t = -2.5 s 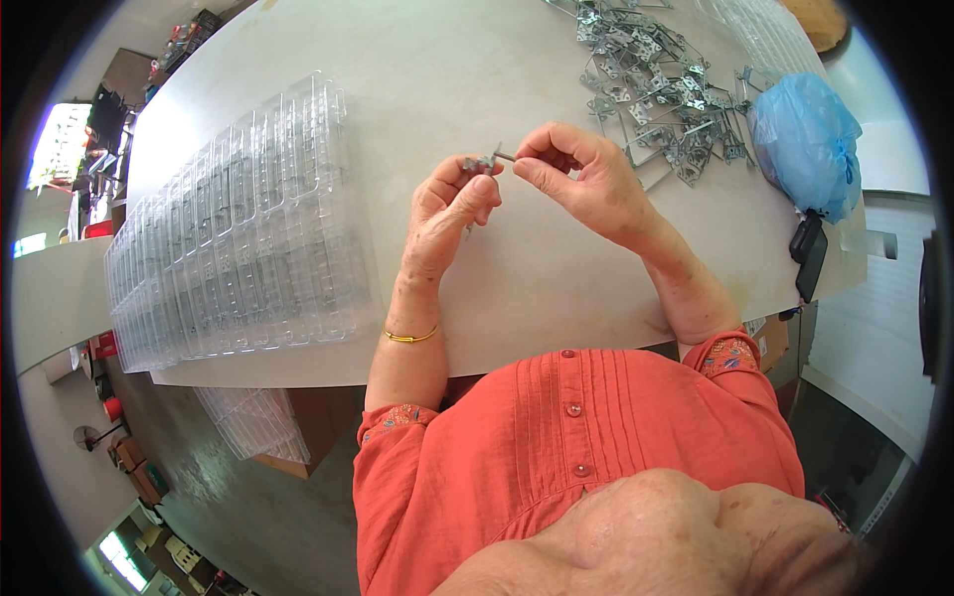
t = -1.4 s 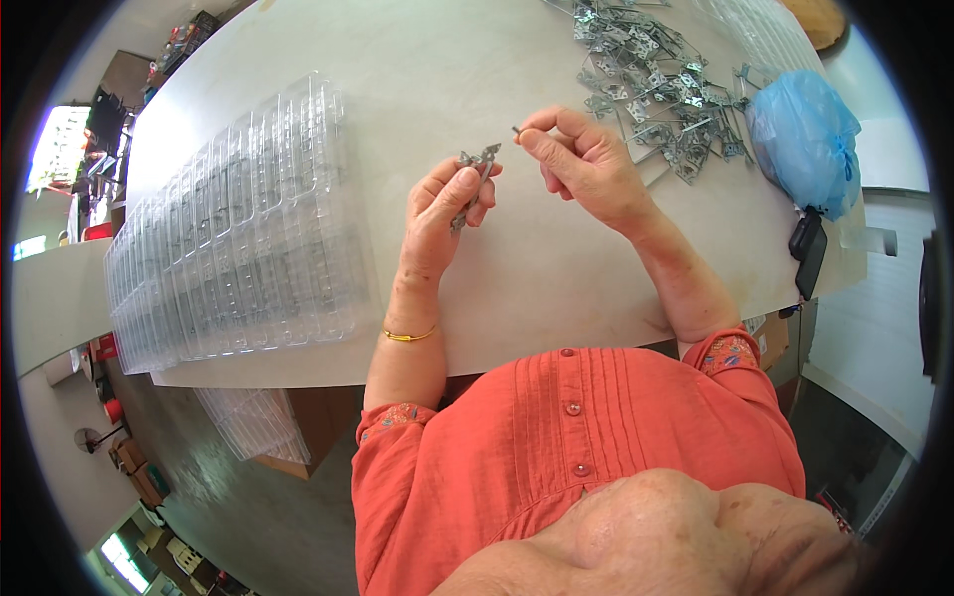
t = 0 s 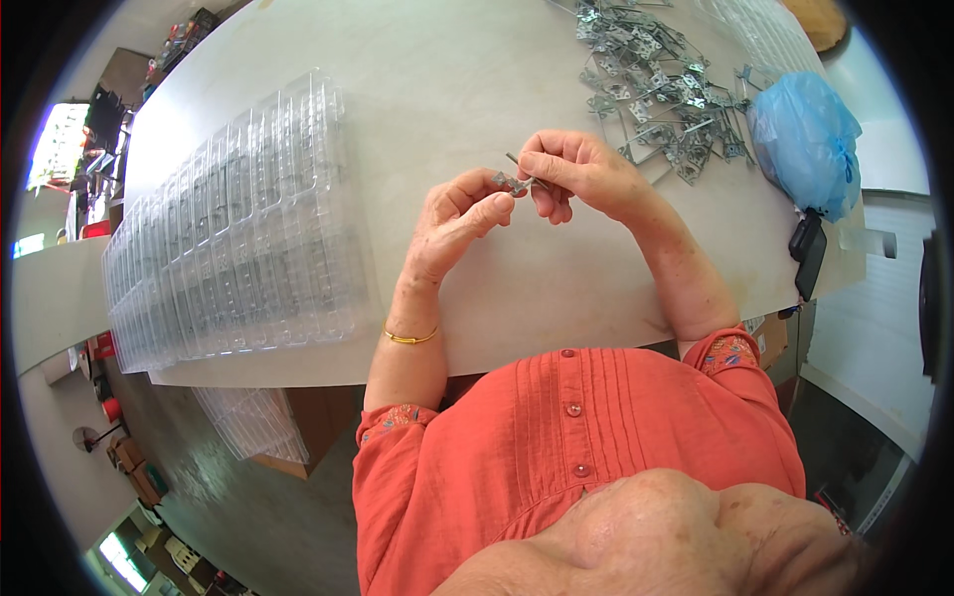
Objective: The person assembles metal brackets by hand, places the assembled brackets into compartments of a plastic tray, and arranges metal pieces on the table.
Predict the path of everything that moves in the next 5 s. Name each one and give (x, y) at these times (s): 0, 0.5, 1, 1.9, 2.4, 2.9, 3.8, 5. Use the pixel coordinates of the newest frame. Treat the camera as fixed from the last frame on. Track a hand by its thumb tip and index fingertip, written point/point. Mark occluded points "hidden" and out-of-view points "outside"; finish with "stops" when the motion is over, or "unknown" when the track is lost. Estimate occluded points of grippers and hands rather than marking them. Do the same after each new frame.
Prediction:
metal bracket: (511, 185) (471, 181) (488, 166) (488, 156) (504, 168) (500, 155) (457, 122) (246, 164)
thin dark metal rod tool: (514, 159) (519, 145) (506, 158) (534, 147) (533, 122) (519, 165) (518, 132) (521, 149)
left hand: (507, 195)/(515, 194) (460, 162)/(491, 168) (484, 172)/(498, 175) (496, 161)/(507, 163) (513, 182)/(511, 152) (486, 164)/(481, 149) (454, 149)/(459, 153) (252, 176)/(257, 176)
right hand: (524, 156)/(524, 177) (530, 150)/(527, 160) (515, 167)/(511, 178) (547, 154)/(543, 163) (544, 130)/(527, 132) (527, 165)/(525, 155) (524, 143)/(521, 138) (528, 154)/(527, 153)

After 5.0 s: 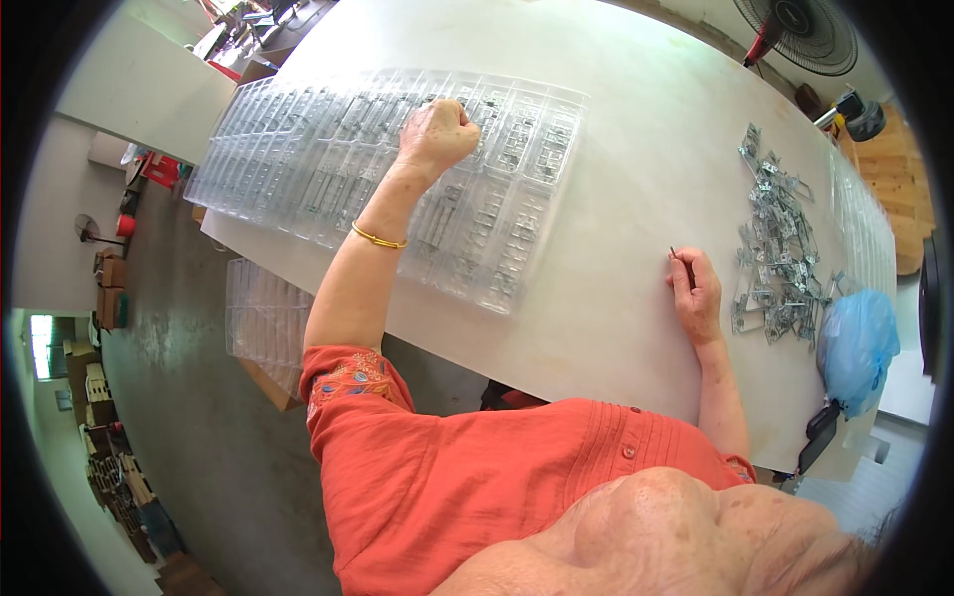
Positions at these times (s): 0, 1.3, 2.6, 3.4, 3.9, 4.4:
thin dark metal rod tool: (674, 255) (673, 257) (607, 321) (581, 358) stops
left hand: (464, 130)/(462, 132) (447, 109)/(449, 106) (715, 485)/(735, 473) (720, 263)/(700, 261) (735, 275)/(716, 276) (736, 282)/(724, 283)
right hand: (676, 261)/(676, 260) (675, 262)/(675, 260) (613, 331)/(617, 326) (589, 368)/(595, 360) (587, 362)/(592, 357) (586, 358)/(590, 355)

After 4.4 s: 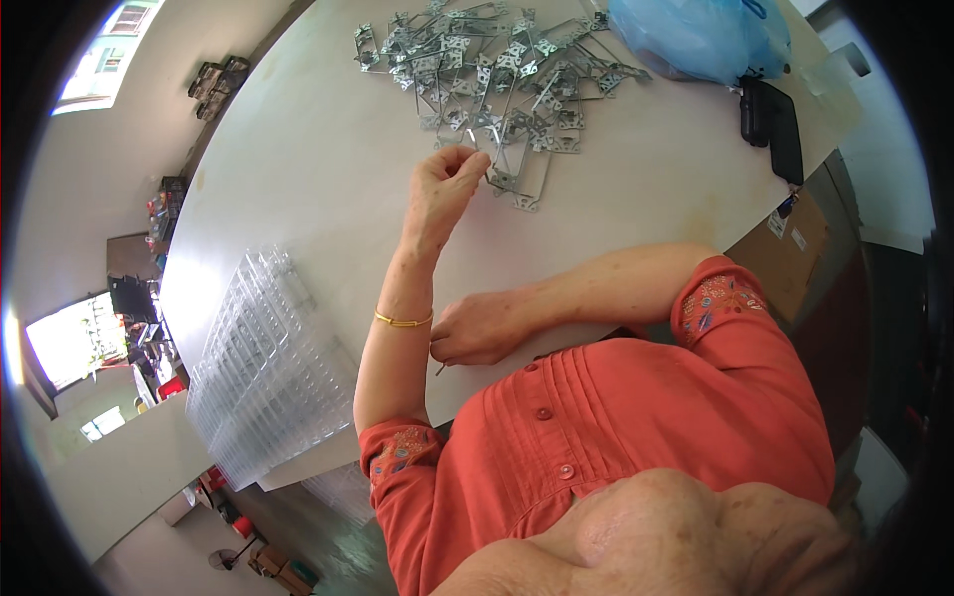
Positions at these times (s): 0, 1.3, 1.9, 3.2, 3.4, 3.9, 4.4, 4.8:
thin dark metal rod tool: (441, 368) (442, 366) (443, 368) (403, 235) (400, 238) (404, 240) (407, 242) (419, 241)
metal bracket: (483, 156) (517, 174) (446, 198) (380, 283) (377, 271) (379, 268) (393, 270) (408, 276)
left hand: (485, 156)/(486, 164) (518, 177)/(512, 184) (438, 195)/(444, 201) (382, 260)/(401, 245) (383, 259)/(400, 240) (389, 261)/(403, 242) (414, 265)/(414, 245) (439, 268)/(427, 252)
right hand: (451, 360)/(454, 352) (450, 361)/(445, 354) (455, 362)/(458, 352) (416, 238)/(417, 234) (414, 239)/(413, 233) (418, 241)/(420, 236) (417, 245)/(418, 240) (424, 244)/(431, 245)

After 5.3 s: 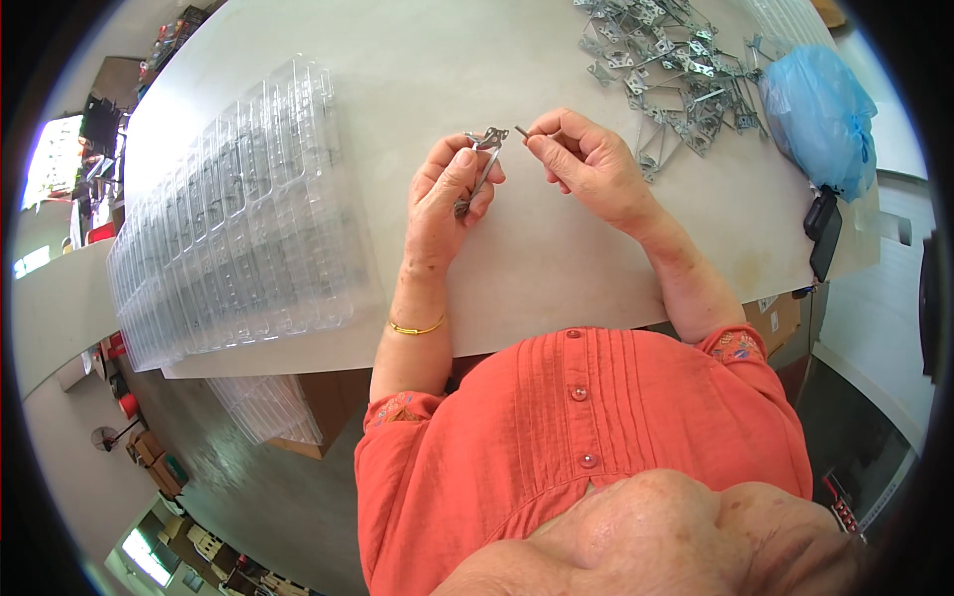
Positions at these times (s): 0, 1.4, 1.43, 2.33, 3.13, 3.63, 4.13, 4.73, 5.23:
thin dark metal rod tool: (523, 133) (530, 151) (530, 150) (513, 149) (522, 150) (521, 153) (531, 124) (515, 141) (521, 142)
metal bracket: (479, 171) (535, 179) (537, 181) (498, 154) (496, 153) (492, 180) (483, 154) (486, 168) (499, 154)
left hand: (469, 150)/(486, 143) (526, 188)/(520, 179) (527, 191)/(522, 182) (488, 161)/(489, 162) (490, 162)/(489, 165) (477, 154)/(494, 161) (494, 183)/(483, 119) (470, 156)/(511, 158) (490, 158)/(512, 164)
right hand: (534, 141)/(530, 145) (534, 149)/(530, 165) (533, 149)/(529, 162) (527, 154)/(518, 163) (539, 161)/(539, 169) (536, 164)/(528, 162) (548, 131)/(531, 140) (535, 154)/(528, 153) (541, 154)/(534, 152)

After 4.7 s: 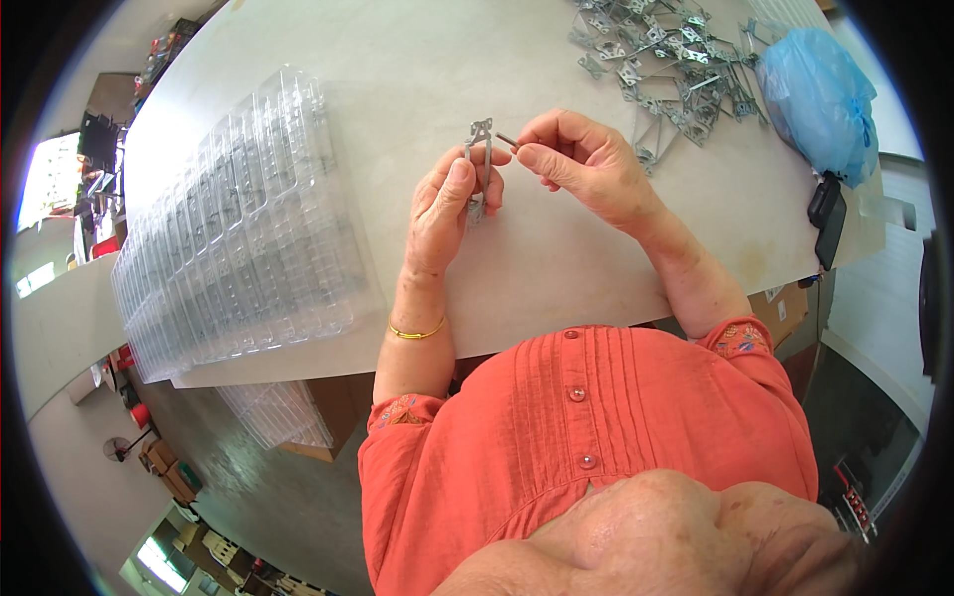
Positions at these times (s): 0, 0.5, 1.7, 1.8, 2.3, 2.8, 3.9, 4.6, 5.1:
thin dark metal rod tool: (507, 140) (512, 141) (546, 139) (546, 133) (528, 124) (518, 137) (527, 144) (525, 152) (546, 136)
metal bracket: (479, 168) (491, 154) (531, 167) (542, 177) (478, 170) (486, 173) (503, 159) (520, 170) (545, 205)
left hand: (461, 158)/(504, 157) (482, 158)/(506, 162) (537, 180)/(531, 172) (545, 192)/(536, 178) (464, 154)/(509, 165) (476, 160)/(509, 168) (493, 167)/(514, 174) (507, 186)/(524, 190) (533, 209)/(547, 206)
right hand: (528, 152)/(521, 151) (533, 151)/(526, 150) (549, 140)/(542, 139) (551, 139)/(545, 140) (543, 133)/(533, 135) (534, 147)/(527, 149) (542, 151)/(541, 157) (542, 146)/(524, 156) (548, 141)/(551, 156)

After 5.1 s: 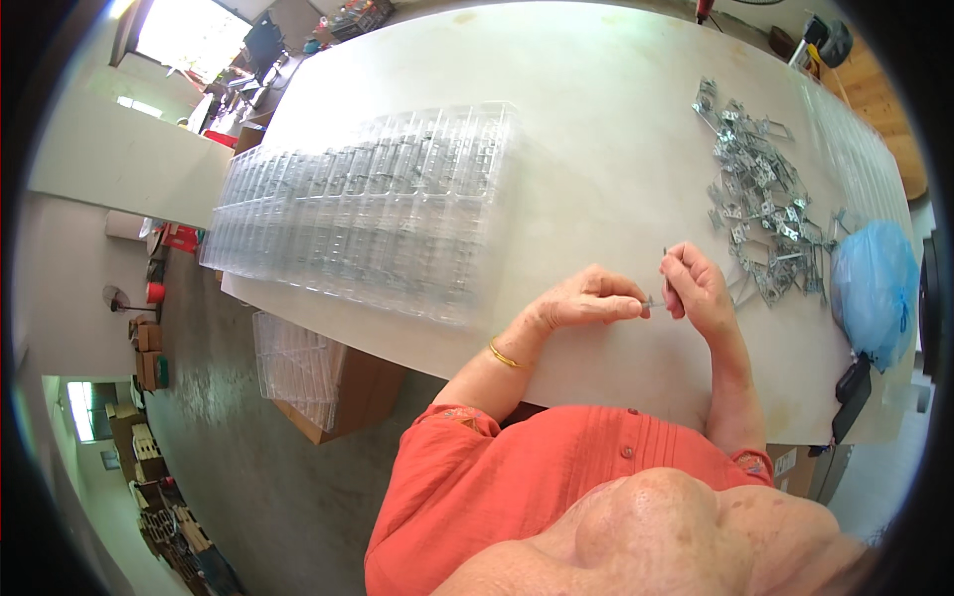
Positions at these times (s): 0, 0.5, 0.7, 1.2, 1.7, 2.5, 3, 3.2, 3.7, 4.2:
thin dark metal rod tool: (665, 253) (640, 254) (642, 255) (651, 258) (661, 259) (680, 234) (702, 219) (706, 216) (711, 211) (696, 214)
metal bracket: (645, 304) (610, 263) (631, 256) (645, 260) (644, 254) (651, 264) (654, 258) (661, 256) (673, 264) (609, 264)
left hand: (639, 302)/(644, 307) (611, 244)/(627, 266) (623, 259)/(633, 272) (634, 267)/(637, 268) (641, 265)/(644, 272) (651, 275)/(648, 271) (607, 226)/(624, 237) (627, 246)/(631, 245) (648, 278)/(653, 269) (591, 284)/(594, 283)
right hand: (665, 258)/(662, 270) (650, 264)/(642, 266) (651, 264)/(641, 268) (659, 261)/(648, 271) (667, 263)/(661, 270) (683, 245)/(672, 242) (705, 231)/(694, 230) (708, 228)/(698, 228) (714, 221)/(706, 220) (701, 222)/(691, 223)

